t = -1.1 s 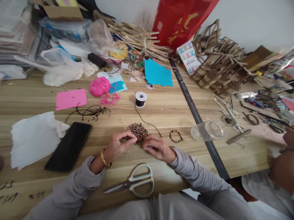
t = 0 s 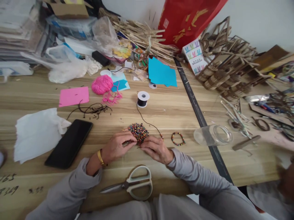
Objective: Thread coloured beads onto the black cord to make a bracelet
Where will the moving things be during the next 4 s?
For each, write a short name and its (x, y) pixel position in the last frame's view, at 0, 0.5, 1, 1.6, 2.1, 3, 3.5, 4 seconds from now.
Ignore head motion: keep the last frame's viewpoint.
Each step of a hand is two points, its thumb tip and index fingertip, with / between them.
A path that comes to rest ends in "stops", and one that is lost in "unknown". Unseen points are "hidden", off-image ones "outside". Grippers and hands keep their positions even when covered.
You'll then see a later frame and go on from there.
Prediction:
right hand: (143, 150)/(140, 149) (143, 149)/(140, 149) (143, 146)/(142, 146) (145, 143)/(145, 145) (144, 145)/(144, 145) stops

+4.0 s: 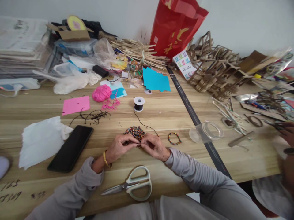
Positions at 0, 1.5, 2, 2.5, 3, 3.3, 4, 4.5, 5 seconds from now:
right hand: (142, 145)/(142, 146) (141, 145)/(141, 146) (141, 146)/(141, 146) (139, 149)/(141, 147) (140, 154)/(143, 152) (140, 152)/(143, 150) (140, 147)/(140, 147) stops

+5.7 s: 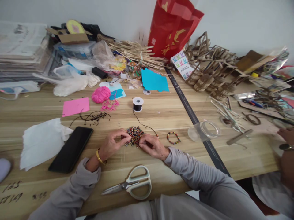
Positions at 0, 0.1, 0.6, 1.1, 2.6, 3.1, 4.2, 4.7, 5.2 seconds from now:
left hand: (131, 138)/(130, 141) (130, 140)/(130, 142) (124, 146)/(123, 147) (127, 145)/(127, 148) (128, 146)/(127, 149) (129, 146)/(129, 148) (131, 147)/(131, 148) (132, 145)/(133, 147) (135, 144)/(135, 143)

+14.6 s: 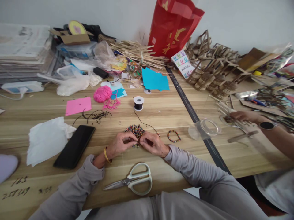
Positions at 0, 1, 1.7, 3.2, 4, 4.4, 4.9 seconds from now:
left hand: (136, 143)/(137, 142) (140, 143)/(138, 142) (139, 142)/(137, 144) (138, 140)/(136, 141) (135, 136)/(133, 137) (135, 136)/(133, 137) (134, 138)/(133, 140)

